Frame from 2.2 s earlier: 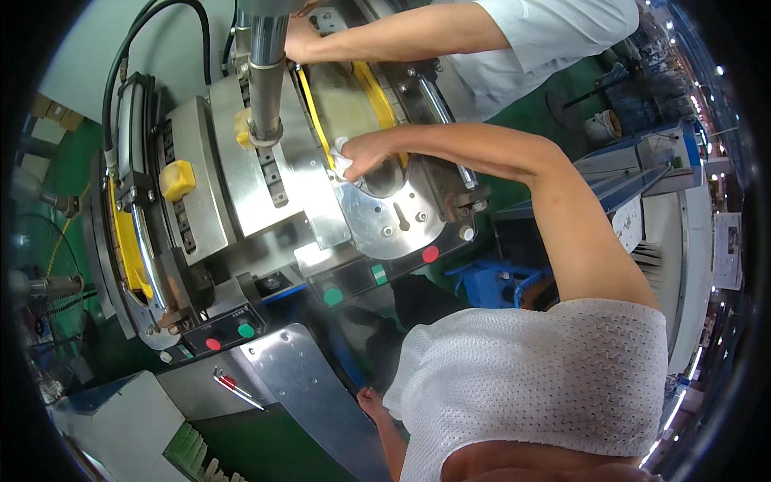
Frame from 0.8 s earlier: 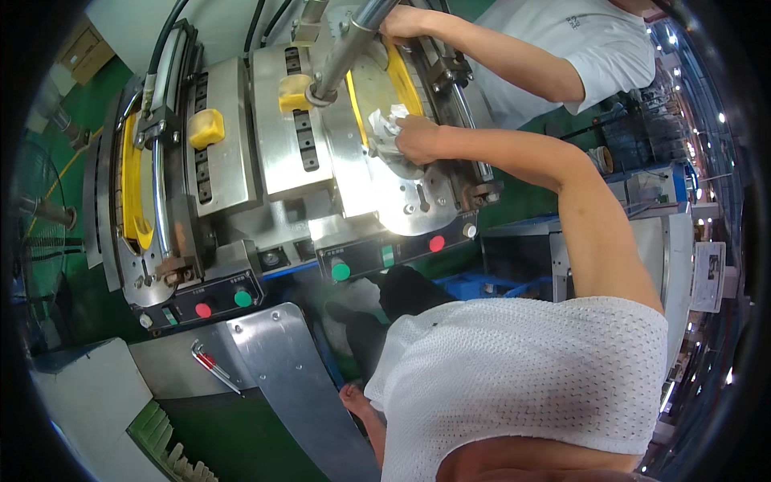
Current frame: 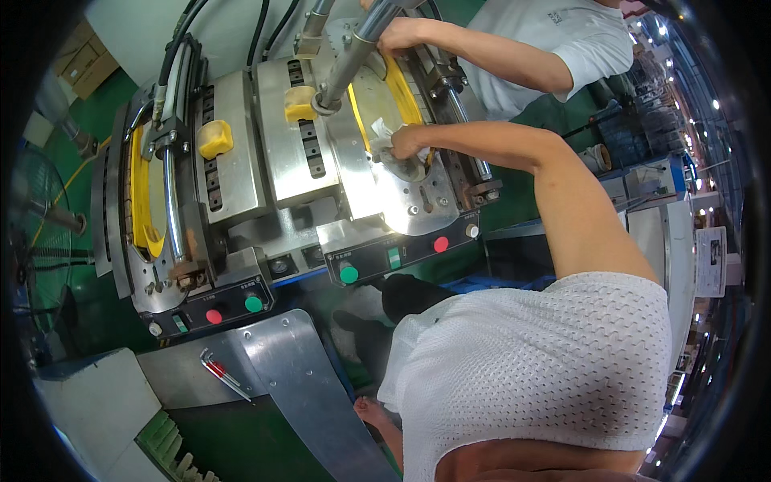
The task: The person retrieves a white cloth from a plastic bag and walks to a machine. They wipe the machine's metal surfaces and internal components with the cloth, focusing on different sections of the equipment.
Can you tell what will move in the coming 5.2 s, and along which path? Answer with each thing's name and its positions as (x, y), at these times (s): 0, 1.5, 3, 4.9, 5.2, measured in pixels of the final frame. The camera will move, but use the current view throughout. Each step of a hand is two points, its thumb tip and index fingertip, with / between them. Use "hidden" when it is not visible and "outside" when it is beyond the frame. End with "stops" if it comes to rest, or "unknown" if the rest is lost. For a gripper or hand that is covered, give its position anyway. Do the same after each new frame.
white cloth: (382, 139) (377, 130) (389, 153) (372, 135) (377, 110)
left hand: (366, 397)/(363, 397) (345, 389)/(341, 388) (350, 401)/(349, 399) (355, 410)/(352, 407) (351, 402)/(348, 399)
right hand: (396, 155)/(402, 150) (390, 143)/(393, 137) (406, 171)/(393, 163) (373, 134)/(376, 135) (372, 118)/(377, 112)

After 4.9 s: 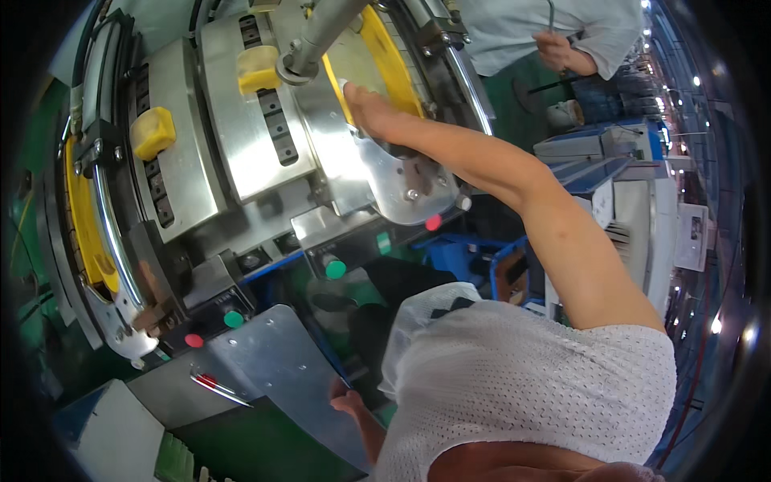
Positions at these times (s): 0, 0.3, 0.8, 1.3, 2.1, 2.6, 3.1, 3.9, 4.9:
white cloth: (349, 96) (355, 66) (351, 100) (350, 43) (363, 120) (384, 139) (385, 133) (387, 123) (362, 74)
left hand: (350, 389)/(346, 386) (346, 382)/(342, 380) (346, 385)/(343, 386) (346, 397)/(343, 394) (354, 378)/(351, 379) (366, 377)/(361, 376) (394, 358)/(388, 357) (380, 373)/(373, 373) (362, 373)/(357, 373)
right hand: (350, 95)/(354, 95) (348, 75)/(355, 68) (342, 97)/(351, 89) (350, 81)/(348, 84) (366, 111)/(360, 99) (390, 136)/(384, 125) (397, 121)/(381, 110) (415, 133)/(413, 128) (367, 51)/(365, 48)

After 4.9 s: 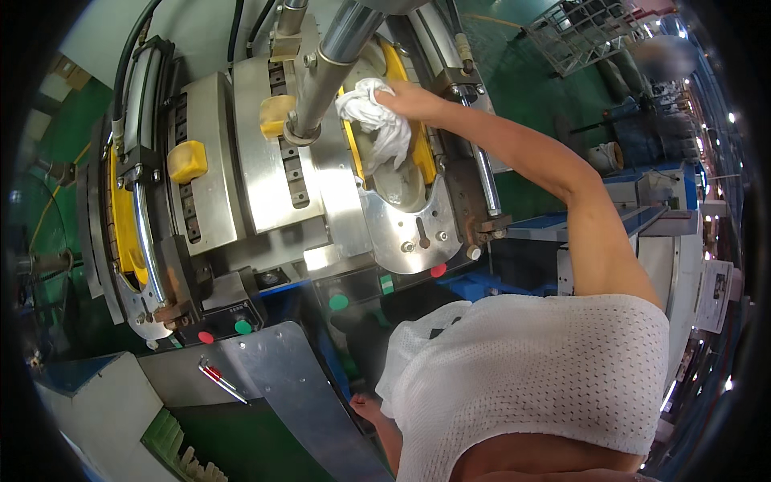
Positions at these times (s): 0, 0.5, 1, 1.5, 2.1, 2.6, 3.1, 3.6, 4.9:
white cloth: (375, 119) (372, 112) (394, 139) (374, 153) (380, 140) (376, 145) (375, 145) (356, 137) (363, 151)
left hand: (361, 396)/(356, 395) (355, 391)/(349, 390) (381, 391)/(376, 392) (386, 372)/(382, 370) (388, 361)/(377, 360) (399, 347)/(391, 348) (416, 332)/(408, 334) (418, 318)/(412, 320) (448, 300)/(445, 304)
right hand: (379, 97)/(379, 93) (375, 148)/(372, 137) (392, 175)/(390, 173) (400, 191)/(394, 187) (389, 179)/(387, 179) (401, 181)/(400, 175) (398, 183)/(401, 182) (391, 165)/(387, 158) (396, 195)/(392, 204)

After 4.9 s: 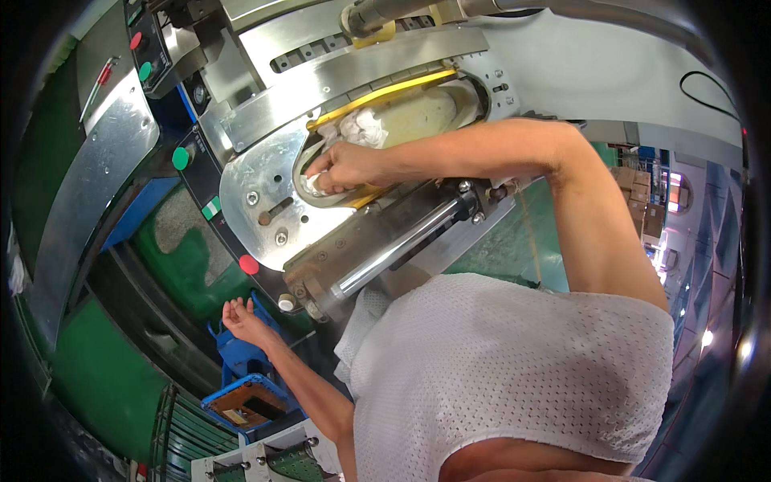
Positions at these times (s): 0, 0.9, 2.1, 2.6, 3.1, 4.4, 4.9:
white cloth: (359, 131) (351, 126) (358, 129) (360, 133) (360, 139) (353, 142) (344, 147)
left hand: (234, 302)/(230, 301) (238, 312)/(235, 309) (257, 308)/(254, 308) (264, 300)/(258, 299) (268, 311)/(262, 312) (246, 323)/(240, 323) (239, 297)/(236, 294)
right hand: (321, 184)/(310, 186) (322, 191)/(316, 191) (368, 181)/(360, 179) (355, 187)/(357, 181) (379, 193)/(358, 196) (393, 168)/(364, 185) (364, 176)/(345, 194)

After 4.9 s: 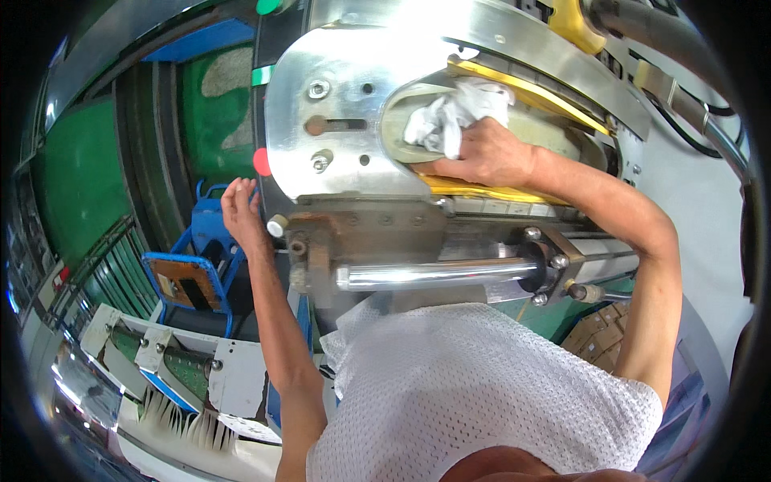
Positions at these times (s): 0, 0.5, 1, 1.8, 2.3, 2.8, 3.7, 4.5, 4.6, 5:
white cloth: (455, 116) (468, 112) (479, 100) (462, 104) (491, 81) (468, 115) (457, 114) (473, 116) (473, 119) (459, 111)
left hand: (236, 185)/(236, 179) (231, 219)/(228, 214) (272, 263)/(261, 254) (306, 360)/(290, 359) (286, 435)/(278, 446) (228, 412)/(217, 421) (232, 420)/(222, 426) stops
right hand: (453, 159)/(421, 162) (466, 163)/(473, 161) (486, 160)/(473, 148) (485, 153)/(445, 146) (483, 129)/(490, 125) (476, 168)/(435, 169) (491, 159)/(455, 148) (508, 164)/(496, 156) (488, 168)/(473, 161) (454, 163)/(417, 159)

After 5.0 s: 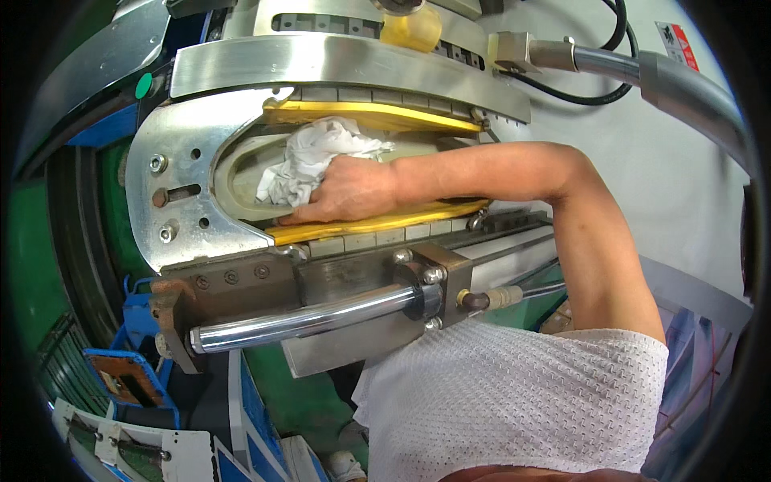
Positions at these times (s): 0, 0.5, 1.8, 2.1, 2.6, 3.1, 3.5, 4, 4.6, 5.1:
white cloth: (316, 157) (339, 156) (389, 164) (345, 177) (347, 179) (342, 190) (348, 195) (342, 191) (343, 194) (355, 166)
right hand: (323, 211)/(283, 215) (348, 209)/(335, 208) (519, 150)/(506, 136) (296, 121)/(279, 112) (305, 145)/(280, 128) (293, 168)/(270, 124) (271, 186)/(255, 147) (264, 171)/(272, 136) (280, 168)/(284, 131) (377, 156)/(349, 141)

